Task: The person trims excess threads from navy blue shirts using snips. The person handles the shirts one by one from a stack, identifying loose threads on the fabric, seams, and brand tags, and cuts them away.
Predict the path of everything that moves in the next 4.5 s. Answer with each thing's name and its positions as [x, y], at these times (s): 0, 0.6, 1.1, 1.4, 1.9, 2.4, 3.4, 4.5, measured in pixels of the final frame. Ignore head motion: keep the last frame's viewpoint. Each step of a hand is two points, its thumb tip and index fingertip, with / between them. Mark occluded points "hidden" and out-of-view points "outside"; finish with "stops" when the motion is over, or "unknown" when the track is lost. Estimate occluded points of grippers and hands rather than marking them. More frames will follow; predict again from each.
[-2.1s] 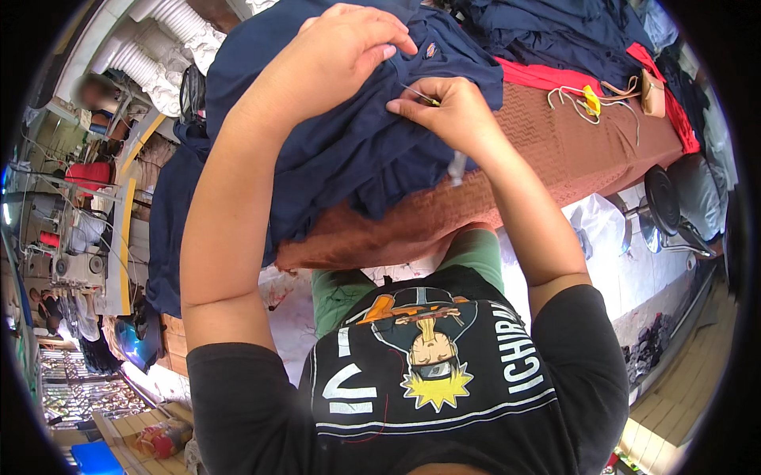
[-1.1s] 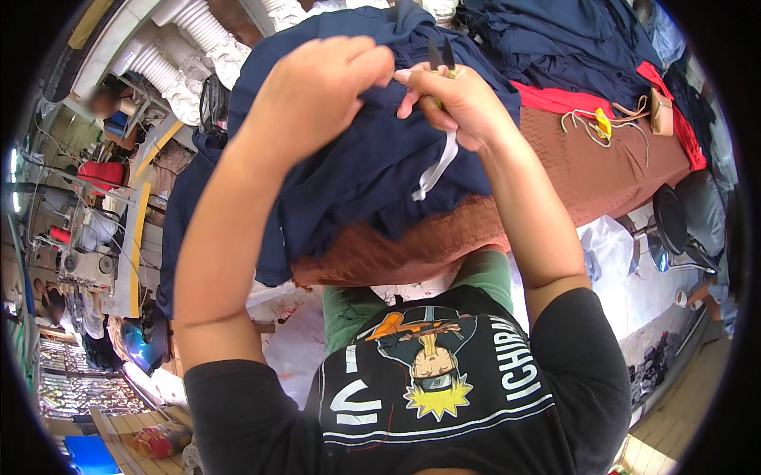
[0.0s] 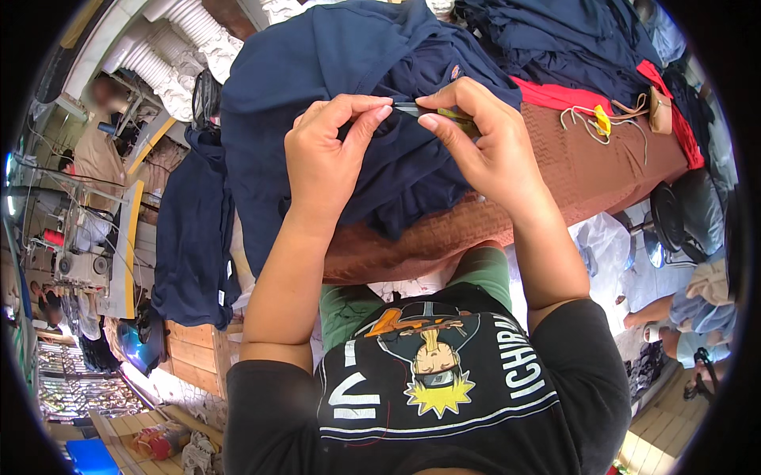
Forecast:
navy blue shirt: [378, 137] [388, 145] [396, 149] [392, 144] [369, 91] [368, 90] [388, 97] [374, 67]
yellow-handled thread snips: [438, 114] [438, 122] [440, 125] [463, 105] [423, 122] [421, 117] [489, 91] [564, 40]
left hand: [383, 111]/[377, 101] [406, 122]/[391, 126] [404, 126]/[408, 109] [395, 127]/[390, 102] [390, 123]/[377, 101] [388, 124]/[376, 101] [406, 10]/outside [276, 154]/[253, 109]
right hand: [424, 121]/[432, 106] [425, 123]/[434, 113] [413, 124]/[413, 120] [419, 110]/[416, 108] [405, 131]/[408, 105] [406, 126]/[407, 109] [463, 90]/[472, 77] [554, 8]/[542, 18]

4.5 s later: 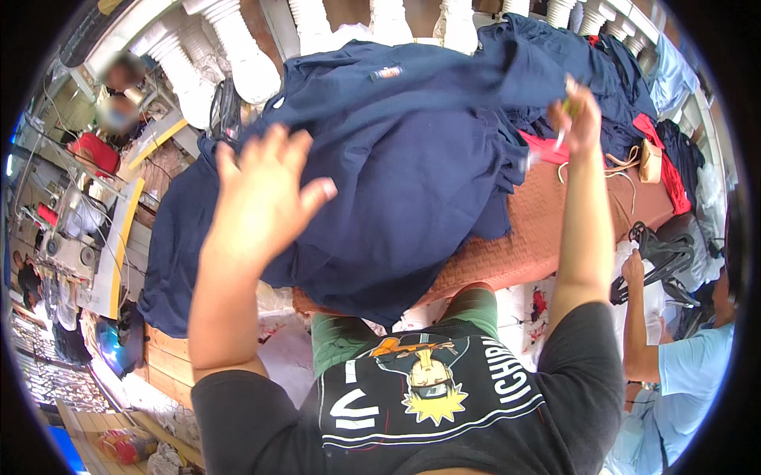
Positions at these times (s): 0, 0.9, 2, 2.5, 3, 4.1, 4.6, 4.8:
navy blue shirt: [398, 113] [404, 155] [419, 171] [418, 171] [415, 174] [404, 180] [412, 176] [422, 177]
yellow-handled thread snips: [570, 104] [480, 145] [488, 130] [457, 138] [457, 142] [439, 152] [465, 145] [457, 152]
left hand: [309, 185]/[291, 135] [390, 129]/[388, 128] [394, 126]/[404, 130] [410, 155]/[410, 133] [408, 136]/[398, 131] [412, 137]/[407, 131] [399, 146]/[397, 130] [409, 163]/[414, 154]
right hand: [566, 75]/[554, 84] [468, 145]/[469, 127] [456, 124]/[455, 114] [434, 136]/[427, 128] [432, 142]/[428, 132] [420, 160]/[435, 148] [440, 150]/[442, 127] [431, 150]/[434, 136]

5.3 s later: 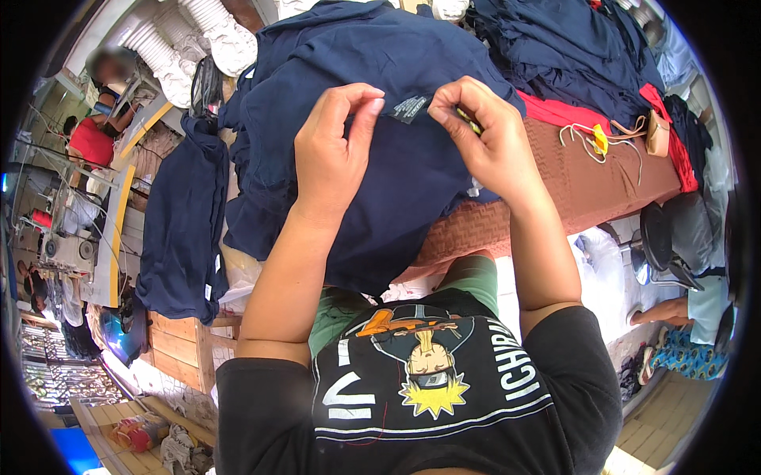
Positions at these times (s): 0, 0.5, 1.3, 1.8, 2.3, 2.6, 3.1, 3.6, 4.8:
navy blue shirt: [398, 137] [373, 150] [339, 148] [357, 119] [383, 137] [389, 144] [384, 138] [386, 144] [391, 160]
yellow-handled thread snips: [468, 120] [424, 160] [413, 123] [469, 36] [443, 98] [447, 91] [434, 98] [432, 103] [431, 120]
left hand: [385, 104]/[376, 100] [366, 139]/[361, 131] [240, 166]/[234, 159] [306, 95]/[301, 95] [371, 94]/[380, 75] [391, 110]/[395, 82] [372, 81]/[376, 78] [340, 116]/[353, 113] [381, 138]/[371, 101]
right hand: [441, 120]/[441, 106] [409, 169]/[411, 140] [402, 120]/[396, 95] [464, 34]/[456, 13] [397, 108]/[402, 110] [401, 97]/[406, 105] [417, 100]/[424, 87] [421, 108]/[427, 90] [393, 131]/[397, 134]

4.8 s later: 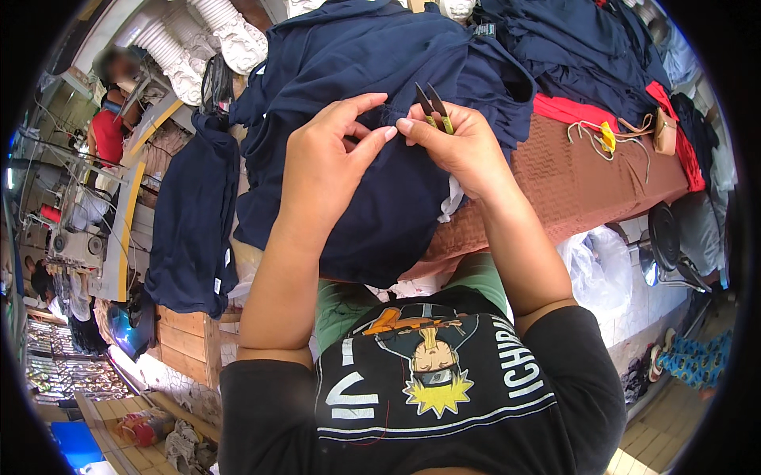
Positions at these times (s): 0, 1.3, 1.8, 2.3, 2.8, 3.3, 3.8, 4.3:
navy blue shirt: [398, 152] [393, 154] [395, 135] [397, 150] [392, 151] [397, 152] [392, 153] [401, 143]
yellow-handled thread snips: [438, 113] [433, 121] [440, 119] [445, 117] [442, 141] [446, 116] [441, 122] [444, 123]
left hand: [388, 131]/[378, 95] [381, 96]/[376, 98] [402, 141]/[393, 104] [386, 109]/[384, 110] [391, 104]/[387, 101] [399, 107]/[391, 101] [376, 106]/[375, 116] [383, 142]/[381, 113]
right hand: [400, 124]/[404, 127] [417, 130]/[428, 112] [410, 125]/[411, 125] [416, 125]/[414, 127] [427, 144]/[428, 122] [430, 126]/[443, 110] [420, 131]/[425, 108] [427, 128]/[424, 113]

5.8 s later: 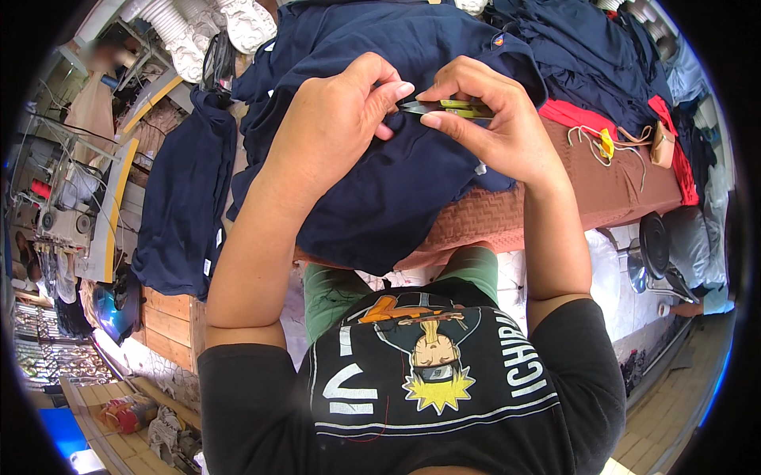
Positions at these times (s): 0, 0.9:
navy blue shirt: [402, 142] [387, 138]
yellow-handled thread snips: [445, 107] [459, 113]
left hand: [404, 89]/[392, 88] [354, 95]/[364, 96]

